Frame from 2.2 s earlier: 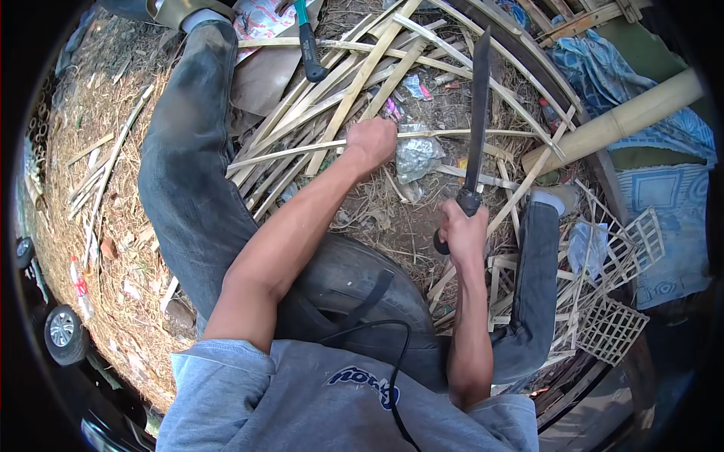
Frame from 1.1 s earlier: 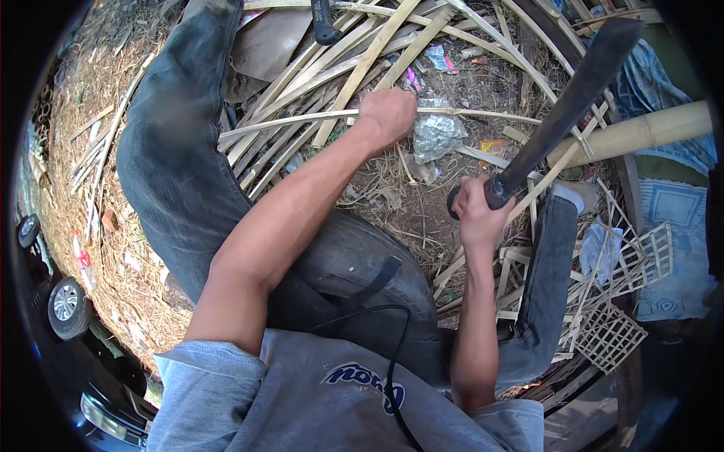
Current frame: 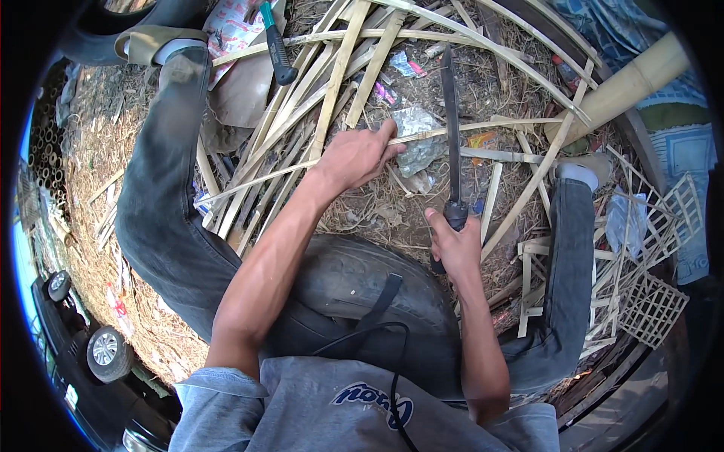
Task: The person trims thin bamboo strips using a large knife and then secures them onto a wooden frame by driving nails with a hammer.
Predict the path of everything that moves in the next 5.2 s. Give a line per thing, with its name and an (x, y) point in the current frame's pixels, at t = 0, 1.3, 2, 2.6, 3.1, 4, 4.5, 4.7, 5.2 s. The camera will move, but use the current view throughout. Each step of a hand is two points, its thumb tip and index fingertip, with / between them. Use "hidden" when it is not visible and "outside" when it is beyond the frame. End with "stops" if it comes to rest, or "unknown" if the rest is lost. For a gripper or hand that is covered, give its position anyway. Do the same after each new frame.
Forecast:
large knife with black handle: (455, 158) (439, 155) (427, 148) (438, 142) (457, 121) (438, 148) (427, 147) (427, 142) (424, 140)
long thin bamboo strip: (385, 142) (386, 133) (391, 133) (394, 133) (385, 129) (380, 128) (410, 121) stops
left hand: (404, 142)/(387, 137) (409, 138)/(387, 138) (406, 138)/(388, 140) (403, 136)/(385, 137) (404, 133)/(383, 137) (403, 129)/(385, 121) (430, 58)/(410, 66) (418, 54)/(404, 68) (400, 45)/(387, 69)
right hand: (429, 210)/(435, 232) (416, 195)/(424, 213) (412, 199)/(414, 217) (417, 199)/(418, 216) (420, 194)/(425, 212) (419, 199)/(436, 212) (417, 194)/(422, 208) (424, 197)/(429, 207) (431, 201)/(437, 207)

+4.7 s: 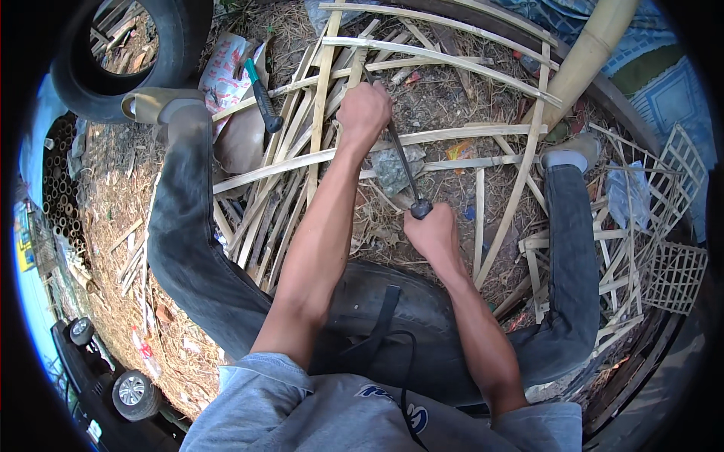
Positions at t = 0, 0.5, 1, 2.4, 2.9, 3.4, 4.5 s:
large knife with black handle: (405, 162) (398, 160) (462, 216) (430, 173) hidden hidden (431, 161)
left hand: (381, 84)/(374, 99) (360, 80)/(357, 103) (409, 158)/(417, 177) (591, 221)/(578, 175) (556, 215)/(556, 155) (484, 236)/(495, 184) (440, 184)/(442, 118)
right hand: (411, 213)/(419, 221) (415, 214)/(423, 219) (523, 298)/(548, 268) unknown

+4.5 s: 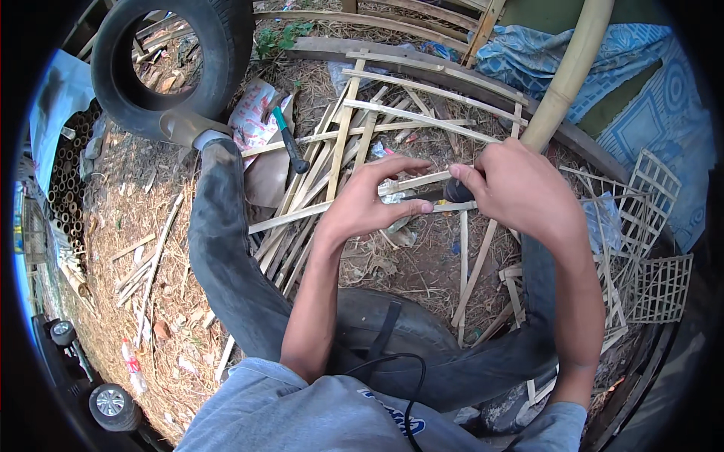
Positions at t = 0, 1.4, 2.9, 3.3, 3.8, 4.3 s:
large knife with black handle: (430, 194) (412, 197) (416, 183) (413, 201) (438, 168) (448, 172)
long thin bamboo strip: (387, 189) (380, 202) (370, 198) (371, 200) (368, 202) (365, 203)
left hand: (435, 210)/(437, 169) (392, 211)/(368, 214) (365, 185)/(355, 201) (376, 187)/(363, 201) (384, 185)/(377, 203) (382, 186)/(375, 203)
right hand: (462, 174)/(496, 191) (413, 244)/(421, 259) (409, 229)/(412, 238) (408, 241)/(410, 248) (415, 229)/(419, 241) (415, 224)/(417, 237)

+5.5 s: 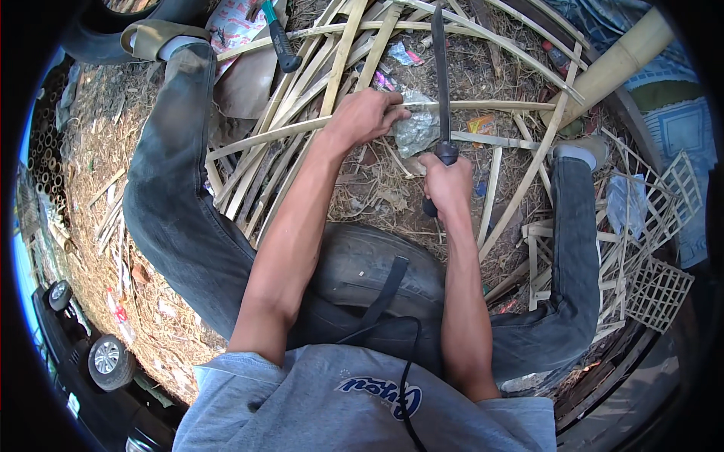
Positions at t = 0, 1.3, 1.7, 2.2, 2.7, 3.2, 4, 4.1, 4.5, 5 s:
large knife with black handle: (443, 104) (440, 106) (424, 120) (429, 134) (430, 117) (437, 125) (439, 130) (443, 132) (449, 125) (466, 116)
right hand: (425, 160)/(428, 172) (418, 160)/(422, 171) (410, 177)/(414, 186) (405, 185)/(416, 194) (430, 146)/(427, 153) (451, 136)/(422, 143) (442, 172)/(435, 185) (453, 171)/(446, 190) (463, 141)/(455, 171) (482, 131)/(478, 152)

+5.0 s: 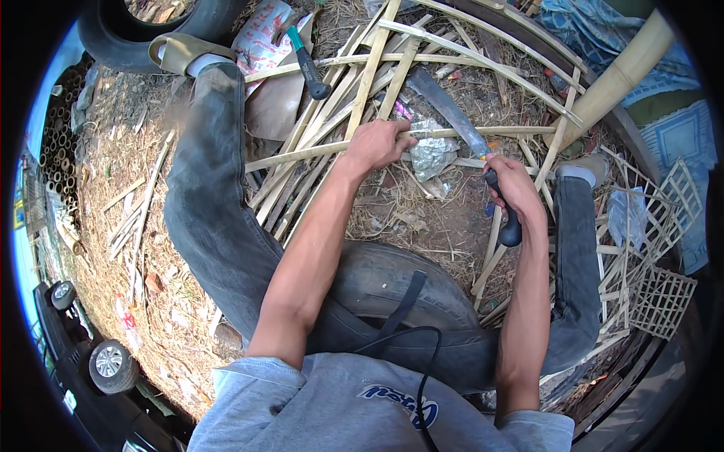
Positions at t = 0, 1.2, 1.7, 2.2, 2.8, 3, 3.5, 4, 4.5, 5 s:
large knife with black handle: (476, 142) (535, 233) (531, 219) (535, 223) (555, 239) (536, 210) (531, 188) (535, 186) (529, 186) (498, 241)
right hand: (491, 156)/(487, 175) (568, 271)/(578, 243) (566, 246)/(581, 241) (561, 244)/(572, 232) (596, 278)/(599, 271) (579, 259)/(591, 248) (578, 217)/(588, 215) (576, 214)/(588, 213) (570, 208)/(587, 224) (504, 271)/(512, 289)

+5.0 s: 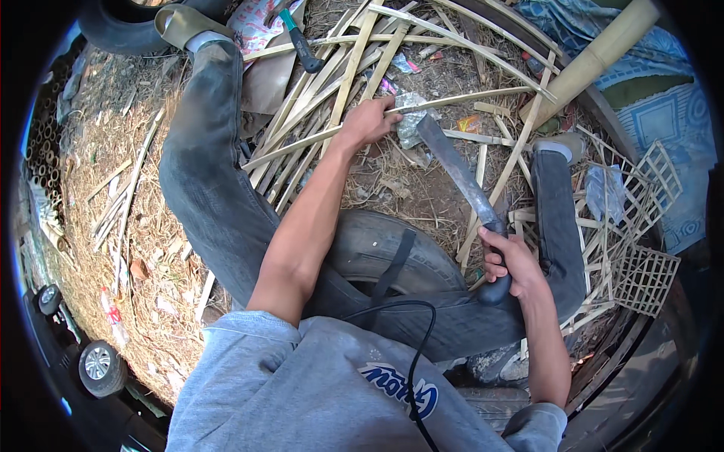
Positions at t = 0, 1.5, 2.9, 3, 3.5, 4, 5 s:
large knife with black handle: (475, 198) (451, 94) (458, 98) (419, 125) (419, 126) (422, 131) (425, 130)
long thin bamboo strip: (385, 114) (371, 115) stops
right hand: (484, 225)/(492, 243) (420, 144)/(422, 156) (450, 121)/(428, 158) (429, 131)/(419, 170) (434, 136)/(419, 175) (440, 139)/(420, 182) (420, 146)/(415, 163)

